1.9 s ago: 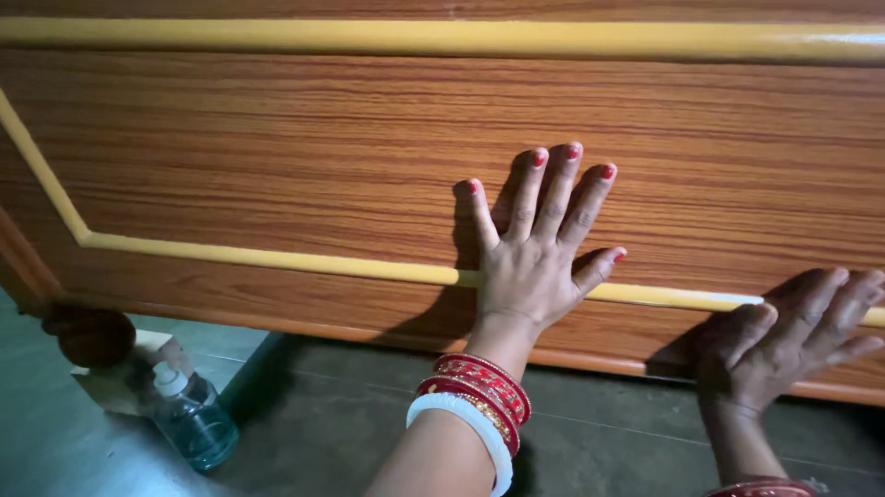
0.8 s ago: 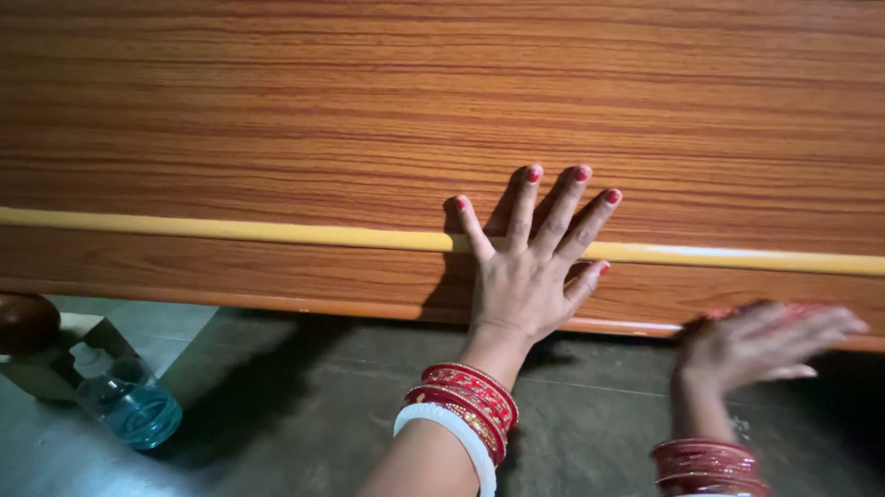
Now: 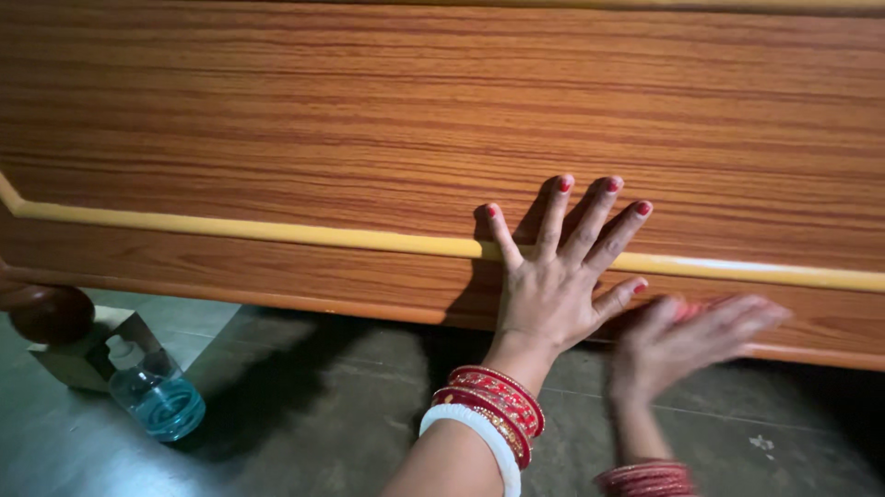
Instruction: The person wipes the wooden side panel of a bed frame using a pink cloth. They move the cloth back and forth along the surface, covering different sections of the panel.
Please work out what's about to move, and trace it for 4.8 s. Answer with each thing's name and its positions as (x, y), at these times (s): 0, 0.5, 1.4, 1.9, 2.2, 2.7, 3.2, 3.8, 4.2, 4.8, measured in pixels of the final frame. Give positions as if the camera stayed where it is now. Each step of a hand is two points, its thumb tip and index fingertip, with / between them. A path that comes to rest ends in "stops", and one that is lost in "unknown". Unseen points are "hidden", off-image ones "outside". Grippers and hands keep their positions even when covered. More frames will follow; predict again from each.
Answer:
pink cloth: (698, 315) (792, 283) (736, 270) (524, 273) (636, 323) (615, 314) (586, 315) (641, 243) (549, 231) (549, 233)
left hand: (645, 287)/(646, 210) (640, 288)/(647, 215) (528, 268)/(517, 201) (532, 294)/(507, 200) (537, 298)/(509, 198) (546, 300)/(519, 200) (544, 305)/(517, 201) (539, 299)/(513, 202) (458, 261)/(424, 177) (414, 253)/(354, 167)
right hand: (684, 301)/(762, 303) (760, 273)/(837, 270) (655, 270)/(695, 234) (475, 284)/(513, 237) (591, 319)/(649, 286) (563, 337)/(600, 291) (535, 323)/(579, 290) (585, 262)/(645, 213) (485, 251)/(528, 205) (490, 273)/(524, 219)

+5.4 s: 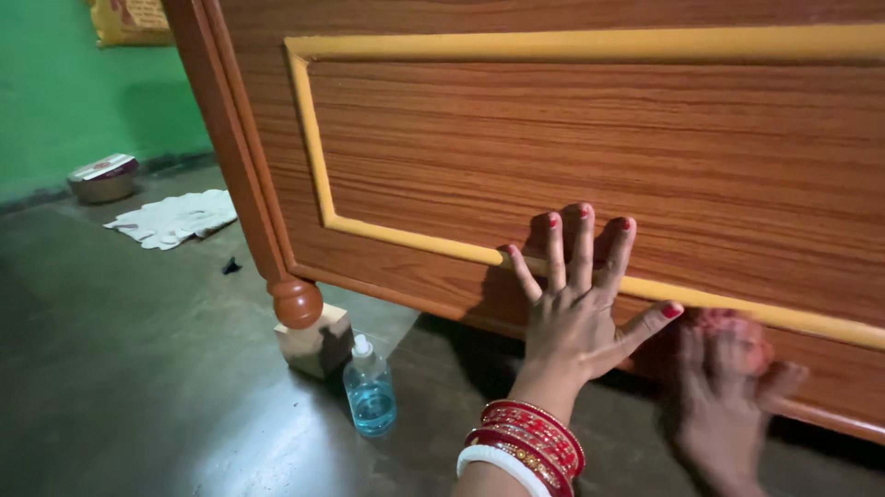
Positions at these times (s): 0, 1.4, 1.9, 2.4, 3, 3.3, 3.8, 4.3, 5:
pink cloth: (730, 342) (798, 147) outside outside outside outside hidden hidden outside
left hand: (674, 319)/(627, 220) (714, 242)/(655, 137) (787, 169)/(724, 32) (855, 148)/outside outside outside outside unknown
right hand: (673, 381)/(700, 330) (725, 211)/(760, 131) (833, 128)/outside outside outside outside unknown

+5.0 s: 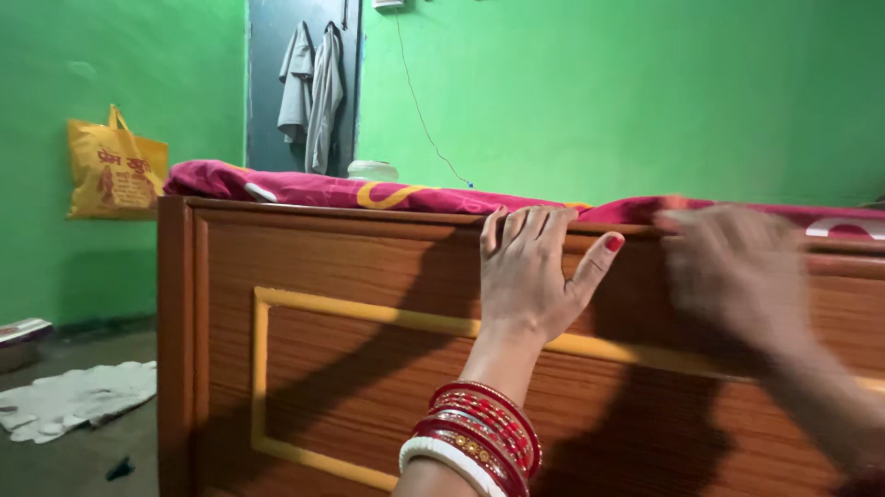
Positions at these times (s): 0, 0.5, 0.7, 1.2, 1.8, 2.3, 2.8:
pink cloth: (698, 221) (643, 217) (646, 216) (701, 218) (813, 230) (604, 332) (646, 324)
left hand: (622, 243)/(572, 206) (649, 271)/(573, 204) (636, 258)/(579, 206) (663, 281)/(585, 207) (584, 275)/(518, 219) (576, 285)/(519, 213) (566, 347)/(519, 263)
right hand: (683, 244)/(673, 221) (631, 236)/(628, 195) (630, 245)/(622, 213) (671, 238)/(668, 214) (751, 269)/(783, 232) (573, 386)/(557, 327) (644, 383)/(616, 335)

